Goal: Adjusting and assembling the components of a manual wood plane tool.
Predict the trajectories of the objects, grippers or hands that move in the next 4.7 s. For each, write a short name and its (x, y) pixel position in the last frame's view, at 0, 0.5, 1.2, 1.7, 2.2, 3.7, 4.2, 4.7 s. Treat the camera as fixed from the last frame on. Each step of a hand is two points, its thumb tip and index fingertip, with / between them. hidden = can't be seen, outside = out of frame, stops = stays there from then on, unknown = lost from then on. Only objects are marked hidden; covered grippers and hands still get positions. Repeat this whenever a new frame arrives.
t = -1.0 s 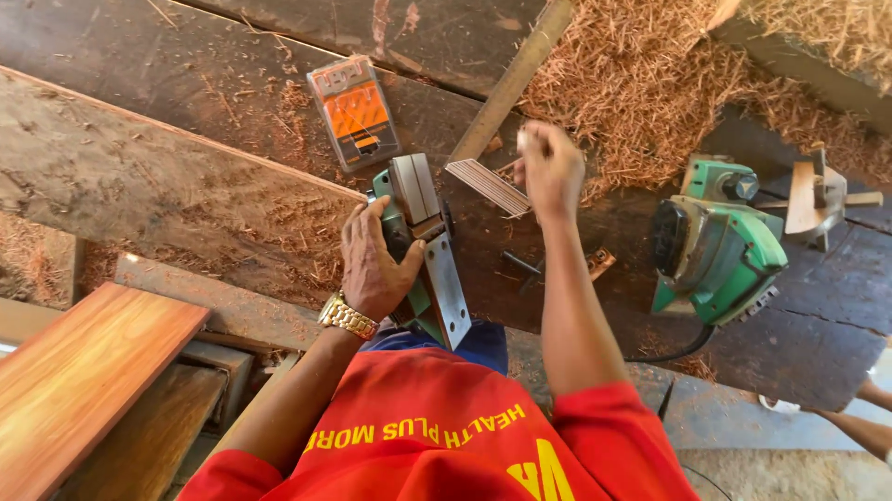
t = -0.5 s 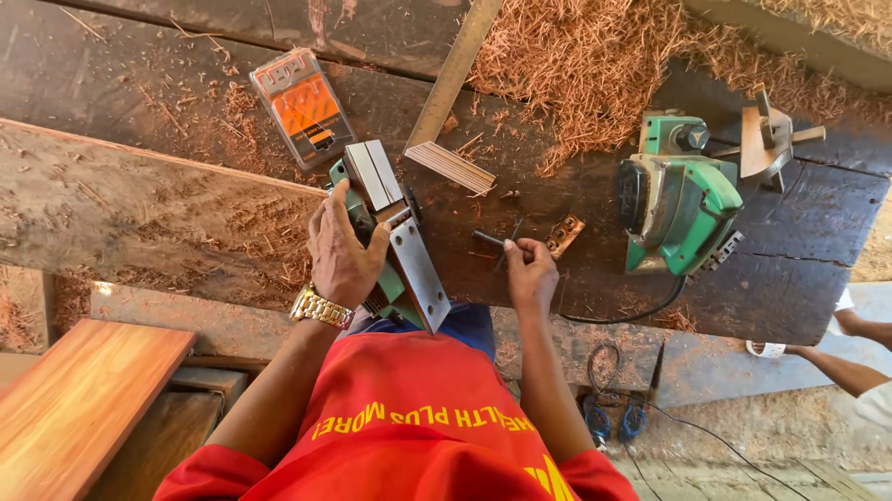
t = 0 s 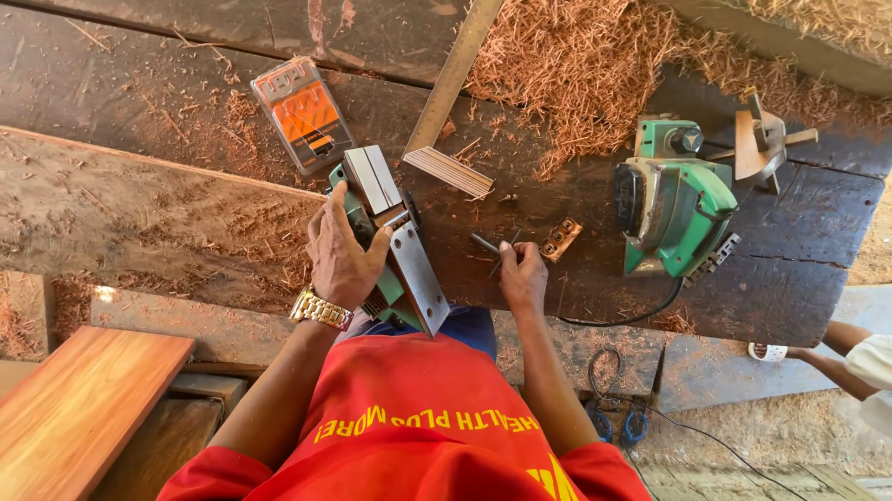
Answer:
black T-handle socket wrench: (493, 249) (490, 256) (424, 226) (432, 224) (428, 228) (424, 217) (441, 227) (441, 254)
left hand: (387, 233)/(339, 183) (387, 229)/(340, 182) (377, 228)/(327, 180) (385, 229)/(337, 177) (384, 231)/(337, 183) (384, 221)/(331, 177) (403, 232)/(353, 187) (399, 245)/(364, 197)
right hand: (506, 243)/(512, 253) (494, 258)/(500, 257) (436, 237)/(436, 223) (451, 236)/(444, 222) (448, 240)/(441, 225) (430, 217)/(432, 208) (432, 231)/(430, 222) (439, 253)/(436, 238)

